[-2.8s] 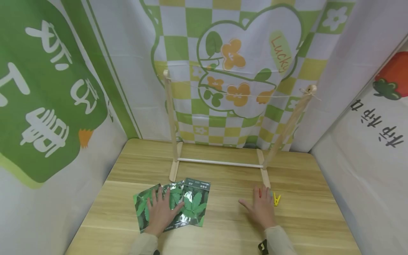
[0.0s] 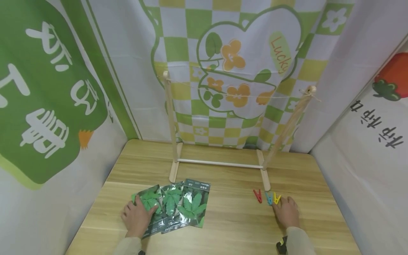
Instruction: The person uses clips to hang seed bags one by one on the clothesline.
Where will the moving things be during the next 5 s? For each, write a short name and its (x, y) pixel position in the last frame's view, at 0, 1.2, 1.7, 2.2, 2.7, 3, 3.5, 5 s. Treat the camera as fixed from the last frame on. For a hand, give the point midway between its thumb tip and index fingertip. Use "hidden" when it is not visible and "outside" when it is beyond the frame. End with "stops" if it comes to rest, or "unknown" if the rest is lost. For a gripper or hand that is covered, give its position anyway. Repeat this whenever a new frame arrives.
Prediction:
green seed bag: (151, 205) (150, 208) (148, 212) (147, 212) (146, 212) (144, 212) (138, 208) (144, 190)
yellow clip: (277, 198) (278, 197) (278, 195) (278, 195) (280, 195) (280, 193) (280, 190) (276, 171)
left hand: (142, 199) (139, 197) (131, 196) (128, 198) (128, 199) (127, 198) (119, 195) (125, 178)
right hand: (270, 199) (271, 196) (269, 193) (269, 193) (270, 192) (271, 191) (271, 187) (269, 168)

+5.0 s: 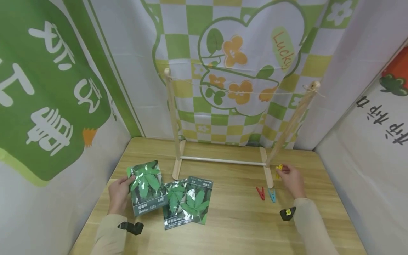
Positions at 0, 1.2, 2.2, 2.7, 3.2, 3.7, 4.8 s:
green seed bag: (147, 187) (149, 173) (153, 158) (156, 150) (162, 142) (166, 133) (182, 124)
yellow clip: (279, 169) (277, 154) (273, 138) (269, 130) (264, 117) (258, 104) (225, 83)
left hand: (129, 175) (131, 160) (135, 144) (138, 135) (144, 128) (148, 119) (166, 109)
right hand: (272, 166) (269, 153) (265, 137) (261, 128) (256, 117) (252, 103) (220, 83)

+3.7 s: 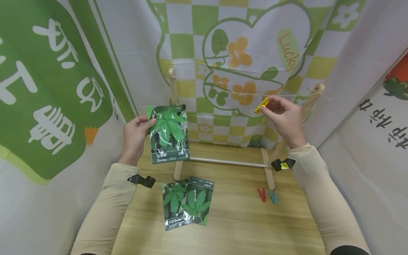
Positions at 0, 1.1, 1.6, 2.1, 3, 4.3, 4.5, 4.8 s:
green seed bag: (169, 134) (185, 124) (190, 123) (194, 120) (195, 116) stops
yellow clip: (262, 106) (229, 84) (215, 81) (200, 83) (198, 89) stops
left hand: (151, 119) (169, 109) (174, 108) (178, 106) (177, 104) (173, 101) (173, 102) (175, 106)
right hand: (256, 105) (224, 84) (209, 80) (195, 80) (192, 85) (200, 93) (203, 98) (206, 105)

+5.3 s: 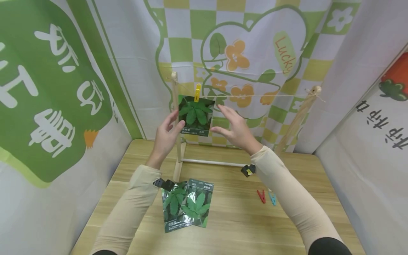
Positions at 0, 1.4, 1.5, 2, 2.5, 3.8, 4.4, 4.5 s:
left hand: (176, 116) (174, 136) (173, 137) unknown
right hand: (209, 117) (227, 137) (228, 138) (237, 140) (241, 146) (253, 166) (259, 172) (260, 172)

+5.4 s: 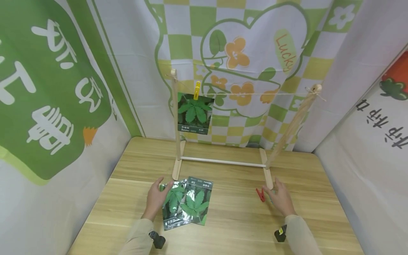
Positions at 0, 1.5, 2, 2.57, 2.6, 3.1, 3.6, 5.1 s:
green seed bag: (173, 205) (174, 205) (176, 205) (176, 204) (176, 204) (174, 204) (170, 203) (160, 201)
left hand: (163, 178) (164, 185) (167, 186) (165, 185) (164, 186) (161, 187) (158, 186) (146, 184)
right hand: (263, 180) (261, 190) (263, 191) (263, 190) (262, 190) (262, 189) (263, 189) (268, 184)

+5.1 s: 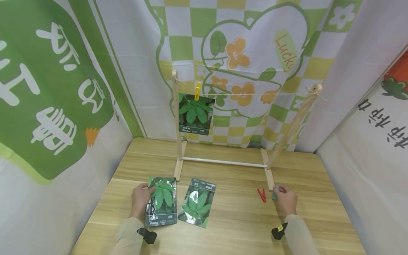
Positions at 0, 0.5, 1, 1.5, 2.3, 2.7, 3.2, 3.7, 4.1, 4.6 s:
green seed bag: (162, 201) (162, 197) (164, 190) (168, 186) (169, 181) (169, 179) (170, 176) (173, 172) (176, 167) (180, 161)
blue clip: (275, 192) (275, 188) (276, 183) (276, 178) (279, 169) (279, 166) (281, 159) (281, 151) (280, 144) (281, 136)
left hand: (148, 184) (146, 181) (148, 174) (151, 169) (152, 165) (152, 162) (154, 159) (155, 156) (159, 151) (164, 146)
right hand: (269, 184) (270, 181) (270, 178) (271, 172) (273, 165) (274, 160) (276, 154) (275, 147) (274, 141) (277, 133)

